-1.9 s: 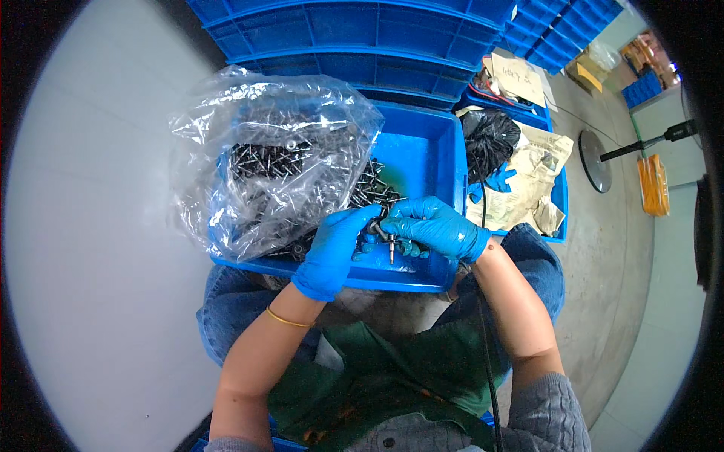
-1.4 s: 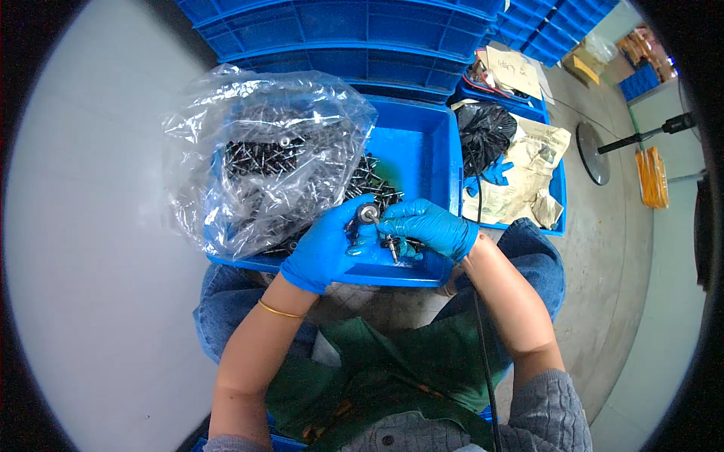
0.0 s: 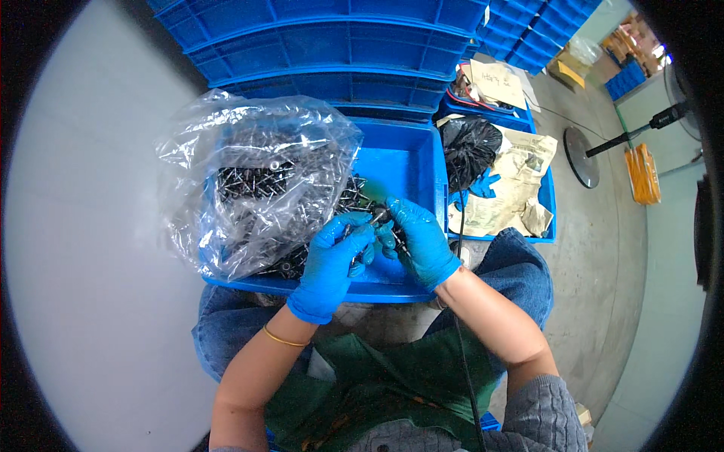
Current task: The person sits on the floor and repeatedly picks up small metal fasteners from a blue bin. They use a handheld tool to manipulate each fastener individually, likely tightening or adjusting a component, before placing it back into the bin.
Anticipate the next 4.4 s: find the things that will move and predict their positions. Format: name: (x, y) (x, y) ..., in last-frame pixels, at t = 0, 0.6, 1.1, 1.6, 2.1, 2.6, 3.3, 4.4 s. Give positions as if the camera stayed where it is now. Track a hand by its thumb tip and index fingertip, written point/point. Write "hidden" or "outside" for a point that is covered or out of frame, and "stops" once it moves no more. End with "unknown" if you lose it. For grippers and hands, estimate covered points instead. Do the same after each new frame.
handful of metal fasteners: (356, 246) (351, 240) (354, 240) (354, 238) (356, 239) (317, 225) (325, 224) (351, 249)
handful of metal fasteners: (393, 229) (391, 239) (391, 247) (394, 253) (394, 247) hidden hidden hidden
handful of metal fasteners: hidden hidden hidden hidden hidden hidden (382, 203) (378, 219)
left hand: (364, 228)/(370, 222) (357, 241)/(366, 224) (350, 224)/(365, 229) (353, 227)/(366, 221) (363, 247)/(369, 226) (309, 208)/(321, 214) (316, 206)/(329, 210) (348, 222)/(358, 213)
right hand: (393, 202)/(384, 215) (365, 235)/(358, 220) (375, 220)/(368, 231) (367, 233)/(359, 223) (377, 222)/(364, 222) (376, 204)/(377, 203) (390, 201)/(385, 198) (379, 202)/(364, 208)

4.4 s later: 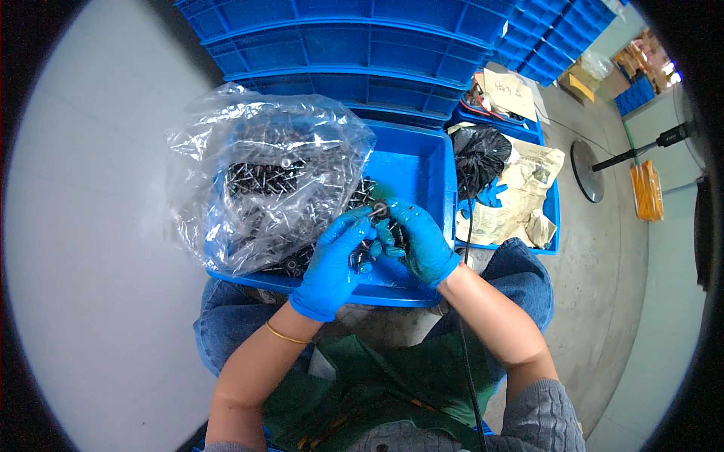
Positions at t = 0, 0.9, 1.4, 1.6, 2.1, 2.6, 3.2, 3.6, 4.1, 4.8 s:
handful of metal fasteners: (361, 251) (360, 247) (341, 233) (337, 229) (340, 231) (340, 230) (348, 244) (363, 248) (359, 250) (360, 254)
handful of metal fasteners: (389, 223) (388, 243) hidden hidden hidden hidden hidden hidden hidden hidden
handful of metal fasteners: hidden hidden hidden hidden hidden (396, 196) (397, 232) (391, 231) (400, 246) (390, 242)
left hand: (360, 224)/(369, 216) (372, 271)/(378, 226) (336, 216)/(349, 220) (328, 209)/(343, 216) (330, 208)/(345, 217) (330, 208)/(347, 216) (360, 254)/(359, 220) (369, 233)/(372, 223) (369, 259)/(368, 222) (369, 244)/(372, 224)
right hand: (391, 207)/(376, 211) (377, 219)/(370, 225) (400, 195)/(393, 191) (400, 210)/(401, 206) (388, 202)/(394, 201) (394, 194)/(395, 191) (393, 214)/(380, 230) (395, 214)/(385, 219) (369, 248)/(369, 226) (389, 221)/(377, 236)

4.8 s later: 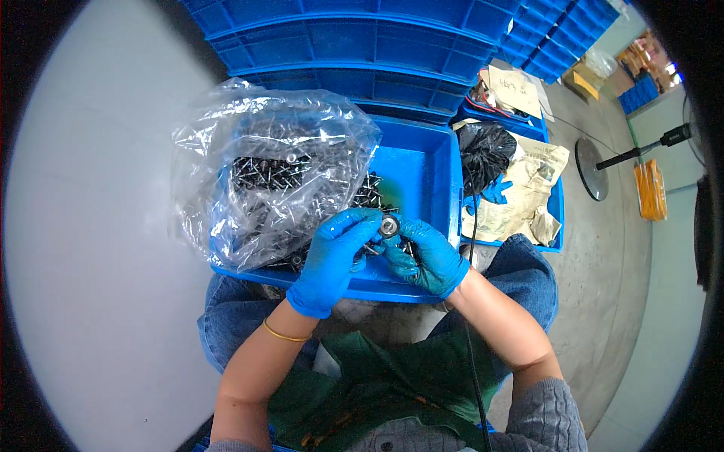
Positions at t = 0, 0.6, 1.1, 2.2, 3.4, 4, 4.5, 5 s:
handful of metal fasteners: (397, 236) (398, 229) (395, 243) (401, 239) (397, 229) (408, 246) (410, 251) (413, 251)
left hand: (376, 238)/(379, 218) (378, 230)/(383, 217) (378, 235)/(380, 233) (374, 229)/(385, 228) (373, 224)/(381, 222) (372, 228)/(377, 225) (366, 223)/(373, 223) (360, 215)/(370, 219)
right hand: (397, 216)/(385, 230) (399, 213)/(387, 228) (388, 219)/(385, 240) (395, 215)/(389, 234) (392, 219)/(380, 216) (393, 222)/(377, 217) (391, 234)/(375, 212) (391, 234)/(376, 212)

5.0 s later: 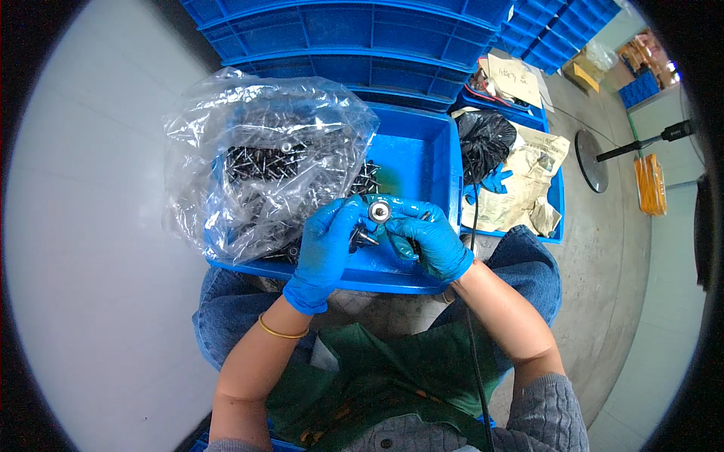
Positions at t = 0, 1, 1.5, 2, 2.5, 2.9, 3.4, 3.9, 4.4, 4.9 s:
dark metal fastener: hidden hidden hidden hidden hidden hidden (396, 173) (375, 214) (389, 211) (375, 211)
left hand: (356, 205)/(367, 208) (285, 121)/(280, 114) (285, 134)/(281, 118) (250, 75)/(256, 67) (363, 261)/(367, 242) (372, 275)/(372, 251) (365, 207)/(357, 184) (364, 208)/(376, 204) (385, 231)/(388, 205) (376, 224)/(379, 201)
right hand: (388, 224)/(373, 201) (422, 184)/(410, 180) (423, 168)/(411, 165) (386, 195)/(387, 192) (366, 148)/(370, 144) (371, 150)/(378, 148) (402, 165)/(401, 169) (389, 207)/(378, 211) (396, 205)/(375, 210) (385, 202)/(368, 211)

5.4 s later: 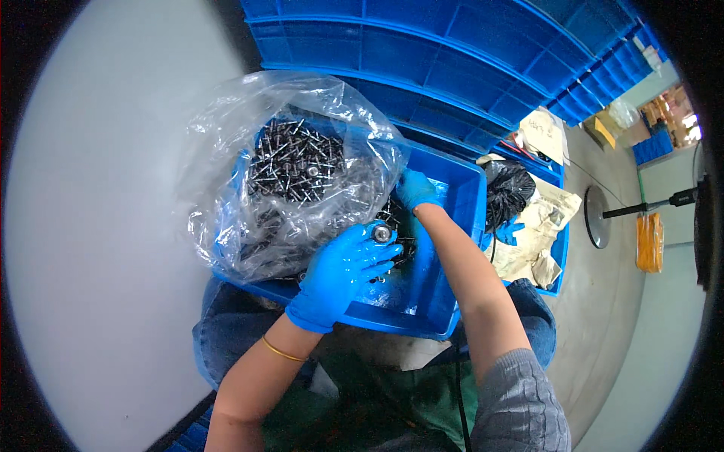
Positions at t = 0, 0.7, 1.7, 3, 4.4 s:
dark metal fastener: (381, 234) (391, 236) (388, 245) (387, 256) hidden
handful of metal fasteners: hidden (437, 216) (431, 252) (429, 266) (430, 272)
left hand: (356, 236)/(382, 227) (367, 230)/(388, 227) (394, 255)/(394, 231) (405, 259)/(409, 246) (412, 262)/(419, 251)
right hand: (396, 179)/(397, 173) (435, 209)/(434, 213) (436, 229)/(426, 242) (426, 246)/(419, 258) (425, 250)/(420, 262)

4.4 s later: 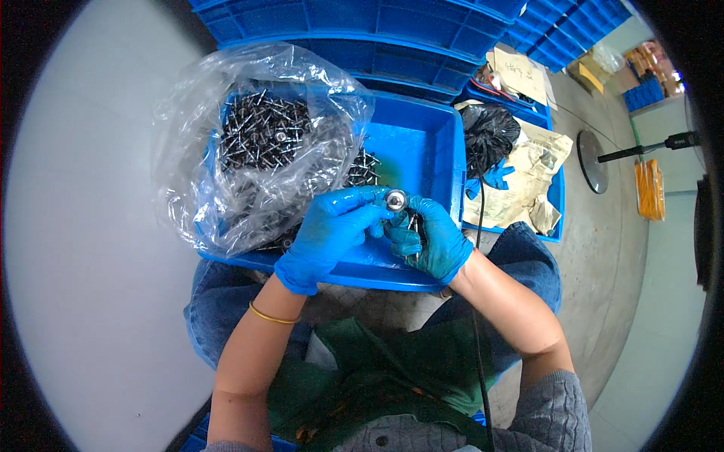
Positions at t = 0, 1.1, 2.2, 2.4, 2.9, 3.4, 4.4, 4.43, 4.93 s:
handful of metal fasteners: (407, 217) (407, 217) (365, 227) (350, 232) (337, 224) (365, 222) hidden hidden hidden
left hand: (383, 207)/(391, 196) (378, 203)/(390, 195) (363, 195)/(374, 191) (347, 204)/(363, 199) (346, 213)/(351, 187) (372, 195)/(383, 184) (376, 201)/(380, 198) (375, 201)/(379, 198) (385, 211)/(383, 181)
right hand: (398, 194)/(394, 207) (399, 194)/(393, 211) (378, 210)/(367, 221) (373, 201)/(364, 204) (370, 136)/(373, 137) (403, 184)/(390, 195) (392, 194)/(380, 206) (392, 194)/(379, 206) (397, 189)/(375, 199)

